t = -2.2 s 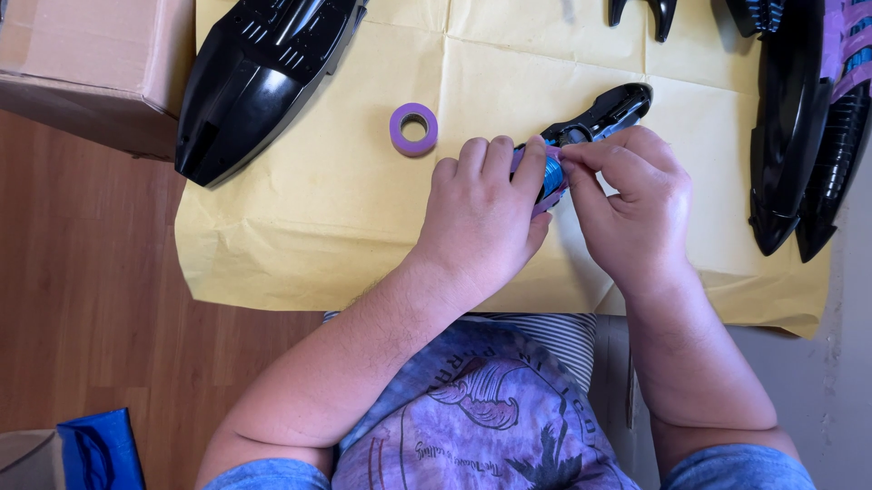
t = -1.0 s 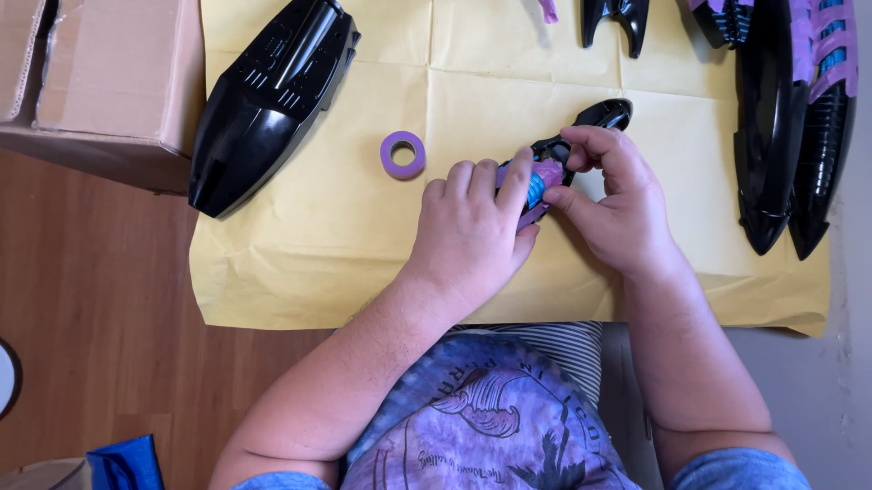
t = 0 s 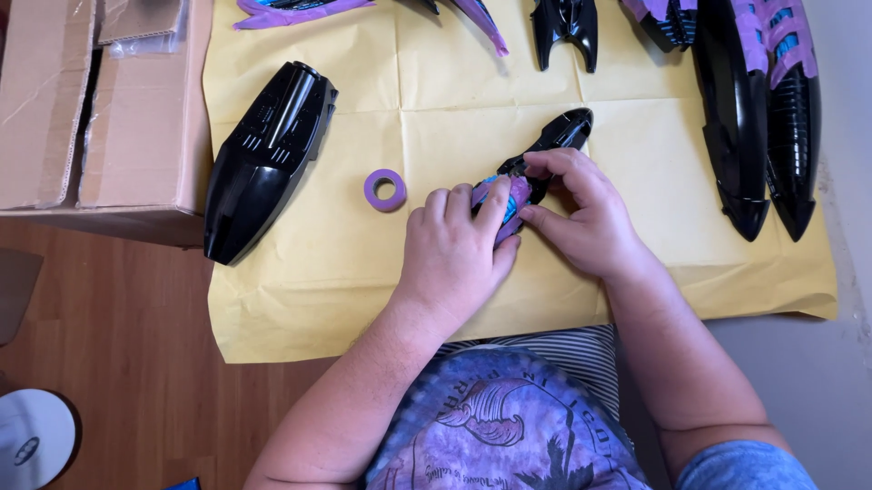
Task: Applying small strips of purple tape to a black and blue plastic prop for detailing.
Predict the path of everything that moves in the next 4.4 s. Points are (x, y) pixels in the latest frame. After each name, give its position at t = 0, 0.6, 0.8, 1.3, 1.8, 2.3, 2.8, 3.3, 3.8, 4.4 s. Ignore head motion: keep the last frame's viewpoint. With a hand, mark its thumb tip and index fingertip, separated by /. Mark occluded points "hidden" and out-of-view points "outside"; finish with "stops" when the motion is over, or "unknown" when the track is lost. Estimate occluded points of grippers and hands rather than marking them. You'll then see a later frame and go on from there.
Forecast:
roll of purple tape: (386, 191) (386, 191) (386, 191) (386, 189) (476, 269) (490, 296) (447, 255) (472, 275) (448, 271) (473, 309)
long strip of purple tape: hidden hidden hidden hidden hidden hidden (515, 286) (515, 290) (504, 296) (505, 333)
left hand: (507, 240)/(503, 179) (513, 240)/(499, 177) (504, 231)/(497, 177) (386, 219)/(385, 192) (493, 292)/(469, 287) (519, 320)/(484, 302) (487, 274)/(458, 271) (498, 293)/(475, 290) (474, 287)/(445, 289) (497, 318)/(467, 331)
right hand: (516, 208)/(525, 157) (507, 214)/(523, 153) (506, 215)/(526, 155) (578, 169)/(578, 147) (525, 290)/(528, 244) (538, 295)/(532, 303) (555, 299)/(559, 303) (512, 293)/(515, 280) (535, 295)/(535, 289) (506, 330)/(510, 323)

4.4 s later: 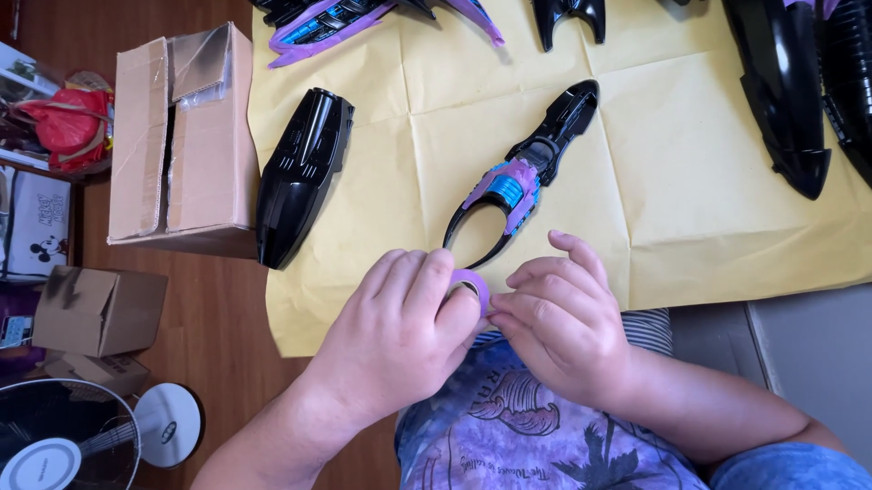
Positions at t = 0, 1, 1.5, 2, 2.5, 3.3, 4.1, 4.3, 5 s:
black and blue pronged plastic prop: (525, 171) (525, 171) (529, 178) (549, 177) (570, 188) (593, 182) stops
roll of purple tape: (465, 293) hidden hidden hidden (405, 181) stops
long strip of purple tape: (493, 313) (666, 273) (709, 261) (734, 232) (773, 204) (648, 185) (638, 194) stops
left hand: (476, 297)/(449, 311) (477, 166)/(521, 146) (515, 154)/(544, 159) (525, 175)/(537, 144) (561, 207)/(569, 157) (557, 180)/(604, 130) (565, 182)/(601, 130) stops
right hand: (494, 310)/(498, 303) (671, 288)/(695, 241) (708, 266)/(744, 212) (736, 243)/(779, 180) (801, 245)/(797, 240) (650, 161)/(648, 160) (646, 160)/(638, 154) (644, 159)/(639, 153) (648, 157)/(646, 155)

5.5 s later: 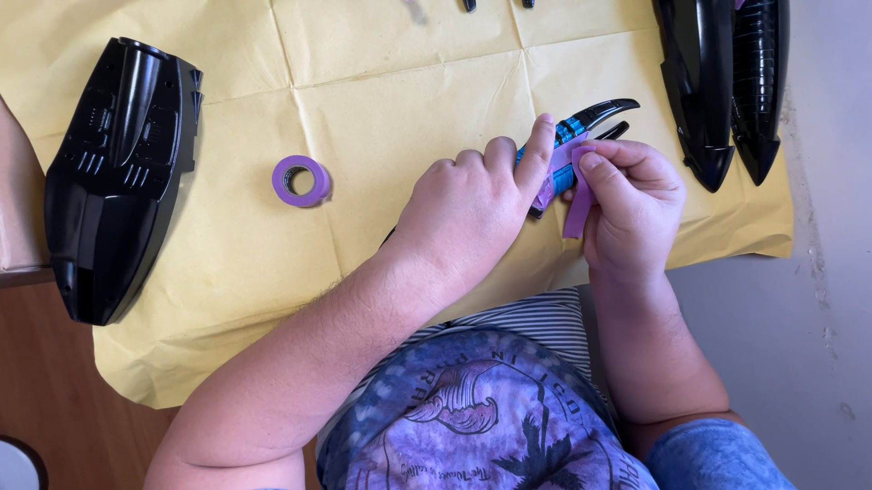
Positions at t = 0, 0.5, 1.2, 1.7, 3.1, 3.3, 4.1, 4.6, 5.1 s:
black and blue pronged plastic prop: (537, 184) (537, 185) (537, 172) (528, 165) (516, 167) (515, 171) (510, 184) stops
long strip of purple tape: (580, 193) (582, 189) (581, 192) (584, 199) (566, 176) (566, 166) (571, 151) stops
left hand: (506, 181)/(546, 121) (505, 181)/(546, 121) (508, 178)/(590, 138) (509, 182)/(571, 129) (500, 187)/(554, 113) (515, 195)/(553, 108) (529, 214)/(543, 117) stops
right hand: (589, 153)/(587, 151) (581, 154)/(593, 148) (581, 149)/(600, 139) (575, 171)/(593, 138) (562, 154)/(593, 127) (559, 168)/(587, 131) (579, 156)/(614, 128) (578, 157)/(620, 128) (579, 157)/(624, 129)

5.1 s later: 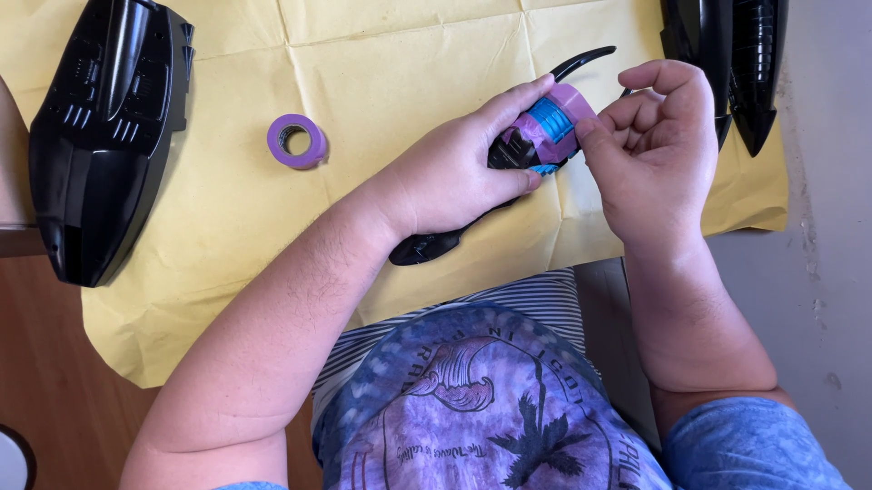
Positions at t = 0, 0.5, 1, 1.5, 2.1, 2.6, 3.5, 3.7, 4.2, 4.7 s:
black and blue pronged plastic prop: (515, 151) (492, 161) (465, 160) (475, 156) (476, 152) (475, 154) (490, 159) (492, 159) (488, 165) (496, 163)
long strip of purple tape: (576, 109) (533, 115) (505, 125) (512, 135) (512, 138) hidden hidden hidden hidden hidden
small piece of purple tape: hidden hidden hidden hidden hidden hidden (596, 78) (584, 74) (570, 64) (570, 61)
left hand: (538, 180)/(548, 76) (502, 195)/(515, 83) (473, 186)/(480, 91) (513, 147)/(504, 75) (507, 140)/(501, 135) (506, 140)/(499, 137) (511, 135)/(514, 119) (516, 143)/(519, 127) (515, 147)/(511, 151) (520, 144)/(510, 156)
right hand: (583, 119)/(629, 88) (550, 134)/(574, 102) (528, 145)/(547, 108) (529, 152)/(546, 124) (527, 148)/(528, 143) (524, 147)/(525, 148) (564, 142)/(611, 68) (547, 155)/(599, 65) (539, 156)/(584, 57) (536, 159)/(585, 54)

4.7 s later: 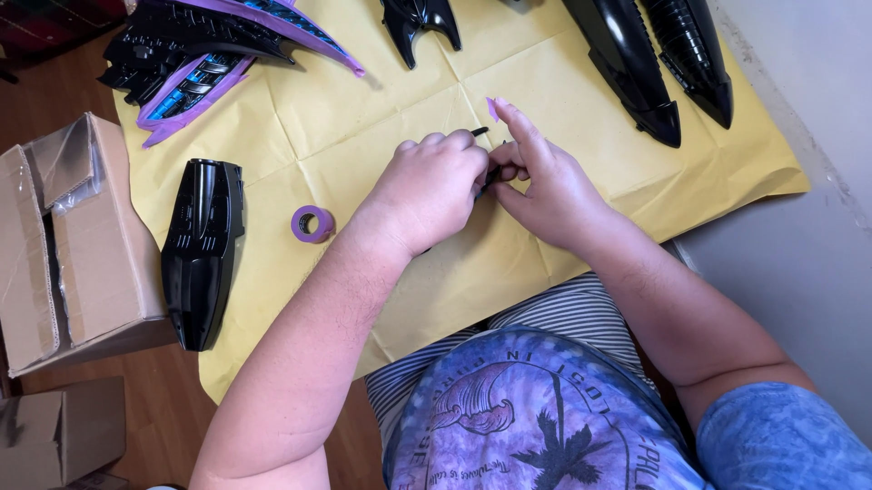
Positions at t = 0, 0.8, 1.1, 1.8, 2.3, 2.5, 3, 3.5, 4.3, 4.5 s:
black and blue pronged plastic prop: (458, 201) (460, 202) (460, 202) (459, 201) (458, 202) (458, 202) (430, 211) (424, 206) (422, 209) (413, 213)
left hand: (473, 181)/(470, 192) (470, 183)/(475, 191) (470, 182)/(469, 195) (471, 192)/(473, 182) (468, 188)/(474, 178) (472, 188)/(476, 172) (447, 223)/(416, 158) (441, 227)/(408, 172) (423, 213)/(404, 191) (418, 239)/(385, 198)

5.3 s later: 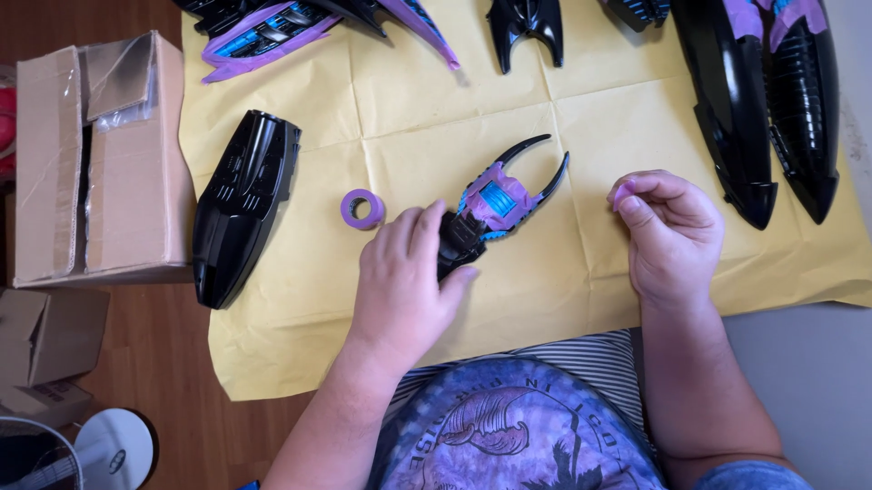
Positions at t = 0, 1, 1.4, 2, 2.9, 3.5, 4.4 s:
black and blue pronged plastic prop: (471, 225) (487, 220) (481, 238) (476, 243) (477, 249) (476, 243) (474, 232)
long strip of purple tape: (510, 189) (537, 207) (536, 245) (529, 253) (534, 262) (528, 230) (526, 222)
small piece of purple tape: (623, 197) (612, 198) (559, 209) (506, 218) (563, 198) (595, 167) (573, 211)
left hand: (471, 270)/(443, 206) (491, 241)/(491, 206) (480, 245)/(481, 237) (475, 250)/(479, 239) (480, 267)/(487, 254) (476, 254)/(472, 237) (479, 226)/(470, 206)
right hand: (622, 197)/(632, 190) (614, 203)/(623, 193) (561, 206)/(551, 190) (502, 214)/(477, 171) (570, 190)/(560, 149) (598, 171)/(600, 144) (578, 201)/(576, 178)

